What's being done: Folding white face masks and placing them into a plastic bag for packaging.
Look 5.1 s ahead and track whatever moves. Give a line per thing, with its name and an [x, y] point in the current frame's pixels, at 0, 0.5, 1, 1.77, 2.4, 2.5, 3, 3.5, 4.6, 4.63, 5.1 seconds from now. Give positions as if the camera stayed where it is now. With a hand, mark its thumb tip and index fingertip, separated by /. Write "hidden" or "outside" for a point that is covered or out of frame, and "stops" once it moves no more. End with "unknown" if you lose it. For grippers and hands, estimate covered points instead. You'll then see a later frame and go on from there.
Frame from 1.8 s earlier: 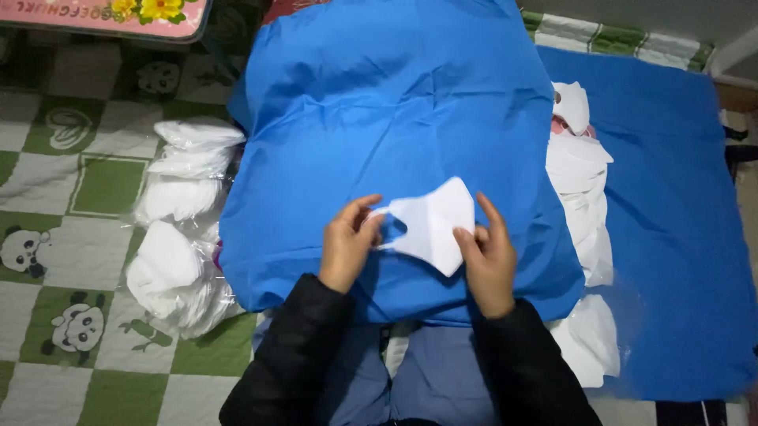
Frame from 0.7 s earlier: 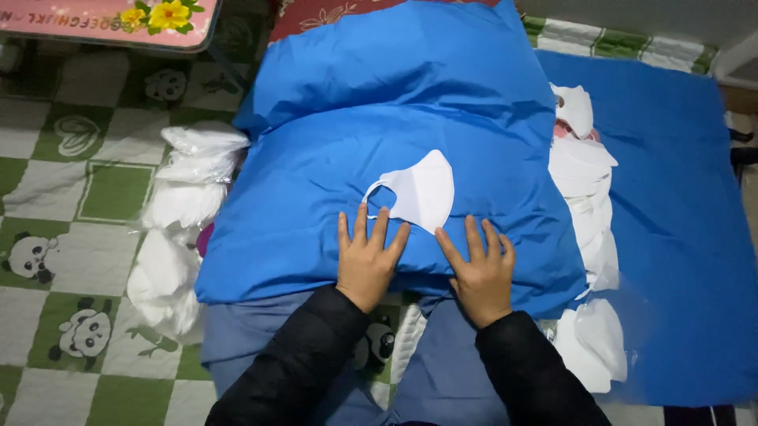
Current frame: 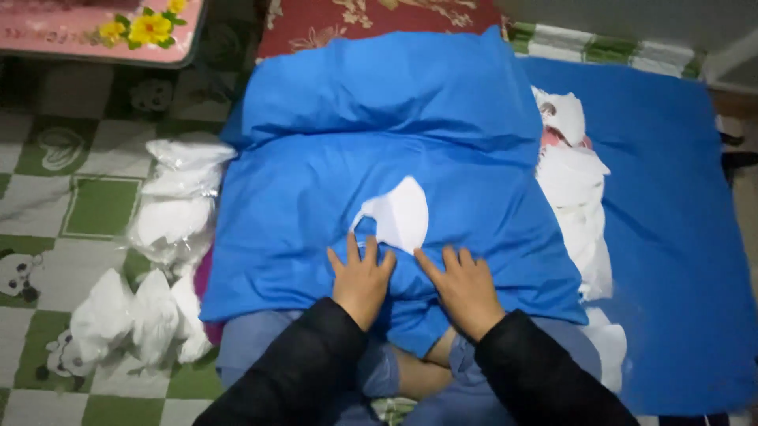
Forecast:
white face mask: hidden hidden hidden hidden [568, 160] [566, 162] [554, 161] [565, 131] [417, 175] [415, 177] [409, 181]
left hand: [379, 265]/[388, 255] [379, 263]/[385, 252] [387, 268]/[394, 244] [444, 331]/[439, 327] [382, 218]/[376, 192] [382, 215]/[380, 196] [385, 206]/[385, 193] [383, 203]/[382, 190] [374, 209]/[373, 194] [372, 211]/[371, 194] [370, 214]/[364, 196]
right hand: [441, 286]/[417, 251] [485, 295]/[446, 253] [477, 312]/[468, 289] [577, 214]/[584, 203] [574, 179]/[578, 174] [572, 177]/[576, 182] [555, 177]/[566, 177] [587, 157]/[585, 147] [433, 226]/[438, 200] [430, 227]/[435, 201] [430, 226]/[431, 200]

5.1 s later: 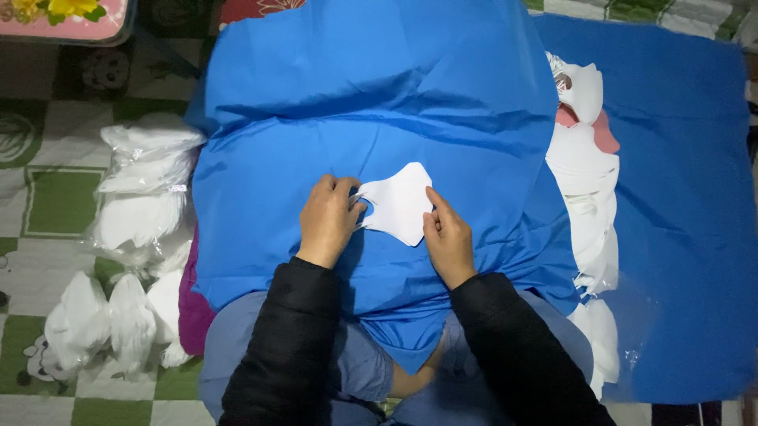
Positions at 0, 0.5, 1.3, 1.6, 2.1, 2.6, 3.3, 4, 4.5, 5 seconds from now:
white face mask: [398, 205] [401, 200] [379, 159] [379, 159] [379, 159] [379, 159] hidden hidden hidden hidden
white face mask: hidden hidden [566, 139] [571, 140] [569, 109] [387, 188] [384, 190] [392, 192] [394, 193] [389, 179]
left hand: [360, 205]/[353, 186] [354, 209]/[348, 193] [367, 183]/[361, 163] [368, 185]/[363, 163] [368, 184]/[362, 162] [389, 205]/[379, 165] [370, 216]/[370, 171] [357, 211]/[353, 192] [347, 205]/[350, 196] [361, 179]/[359, 159]
right hand: [427, 216]/[429, 188] [514, 173]/[520, 155] [554, 171]/[572, 158] [555, 169]/[569, 158] [604, 142]/[604, 124] [436, 217]/[431, 200] [430, 213]/[425, 187] [430, 205]/[419, 184] [425, 206]/[411, 191] [561, 180]/[588, 156]

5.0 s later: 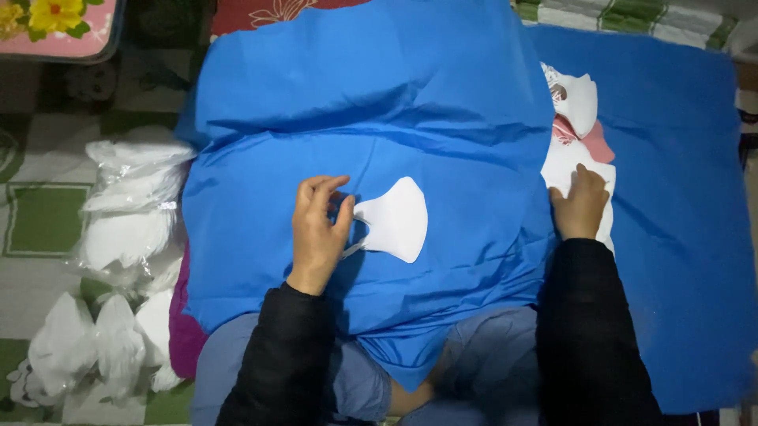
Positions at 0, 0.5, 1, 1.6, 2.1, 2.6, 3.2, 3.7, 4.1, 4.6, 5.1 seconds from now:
white face mask: [580, 169] [577, 172] [572, 167] [574, 156] [399, 233] [392, 223] stops
left hand: [350, 199]/[347, 179] [351, 200]/[349, 181] [351, 204]/[347, 182] [351, 203]/[347, 183] [379, 239]/[372, 186] [374, 233]/[371, 208] [347, 220]/[341, 203] [332, 226]/[334, 213] [336, 229]/[335, 217] [347, 205]/[339, 185] [354, 207]/[347, 187]
right hand: [551, 190]/[577, 165] [547, 191]/[561, 178] [550, 195]/[564, 186] [590, 178]/[591, 169] [417, 242]/[407, 237] [425, 232]/[439, 187] [418, 224]/[414, 199] [412, 227]/[407, 201] [414, 225]/[409, 201] [562, 199]/[575, 177] [566, 184]/[622, 183]

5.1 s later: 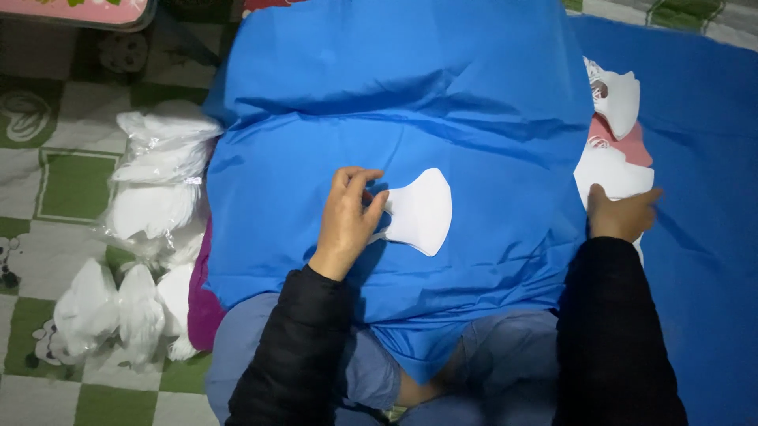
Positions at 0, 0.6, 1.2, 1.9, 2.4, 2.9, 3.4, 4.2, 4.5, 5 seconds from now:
stack of white face masks: [615, 178] [642, 173] [515, 243] [504, 255] stops
white face mask: hidden hidden [532, 230] [523, 240] [416, 220] [412, 216] stops
left hand: [384, 197]/[379, 175] [383, 197]/[379, 173] [384, 195]/[378, 174] [396, 198]/[390, 175] [397, 218]/[392, 203] [365, 219]/[368, 196] [356, 215]/[359, 196] [376, 223]/[364, 185] [376, 196]/[370, 171] [376, 195]/[371, 172]
right hand: [597, 189]/[658, 193] [647, 193]/[670, 180] [538, 236]/[557, 201] [546, 231]/[555, 229] [453, 218]/[462, 181] [447, 211]/[450, 184] [443, 211]/[437, 192] [547, 210]/[559, 184] [526, 237]/[557, 205] [520, 236]/[551, 201]

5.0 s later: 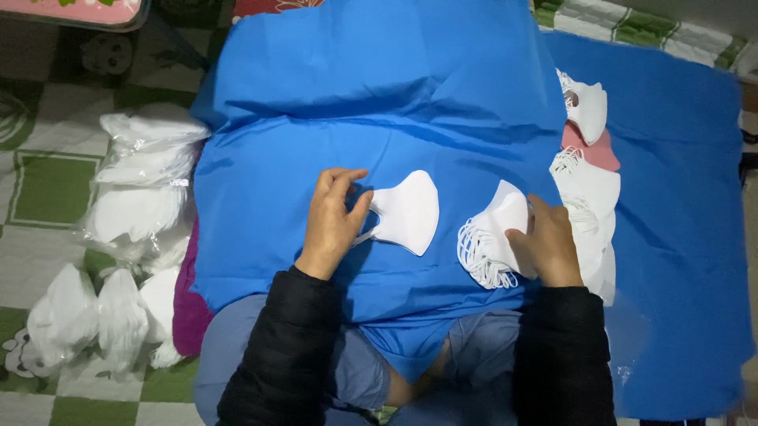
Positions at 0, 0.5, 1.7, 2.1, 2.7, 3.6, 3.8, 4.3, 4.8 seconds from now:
white face mask: [507, 226] [507, 225] [454, 251] [422, 214] [408, 208] [402, 212] stops
left hand: [371, 196]/[366, 173] [374, 199]/[369, 175] [427, 243]/[429, 228] [393, 213]/[391, 208] [369, 216]/[365, 197] [346, 210]/[350, 205] [349, 212]/[349, 205] [345, 210]/[347, 208] [342, 209]/[343, 206]
right hand: [507, 235]/[534, 203] [506, 236]/[532, 201] [474, 232]/[471, 224] [448, 227]/[457, 195] [434, 218]/[438, 192] [431, 223]/[427, 199] [433, 226]/[429, 202] [427, 227]/[433, 197] [406, 249]/[423, 193]

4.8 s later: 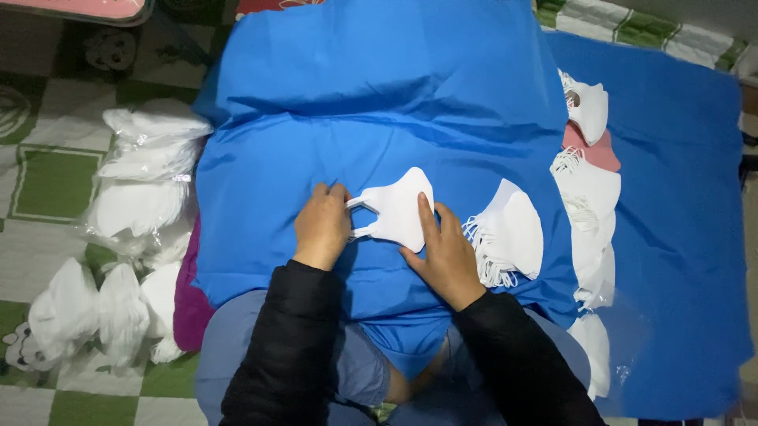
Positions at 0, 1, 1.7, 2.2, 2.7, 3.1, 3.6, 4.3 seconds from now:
white face mask: hidden [505, 223] [508, 225] [508, 229] [509, 231] [499, 236] [421, 228] [401, 209]
left hand: [342, 208]/[344, 204] [354, 218]/[346, 201] [354, 224]/[345, 191] [391, 225]/[399, 209] [398, 224]/[407, 212] [436, 264]/[427, 198] [380, 213]/[383, 204] [353, 211]/[354, 193]
right hand: [406, 248]/[424, 192] [502, 231]/[536, 202] [508, 234]/[536, 210] [523, 223]/[533, 207] [533, 215]/[534, 207] [532, 242]/[536, 233] [455, 223]/[467, 192] [431, 209]/[424, 193]

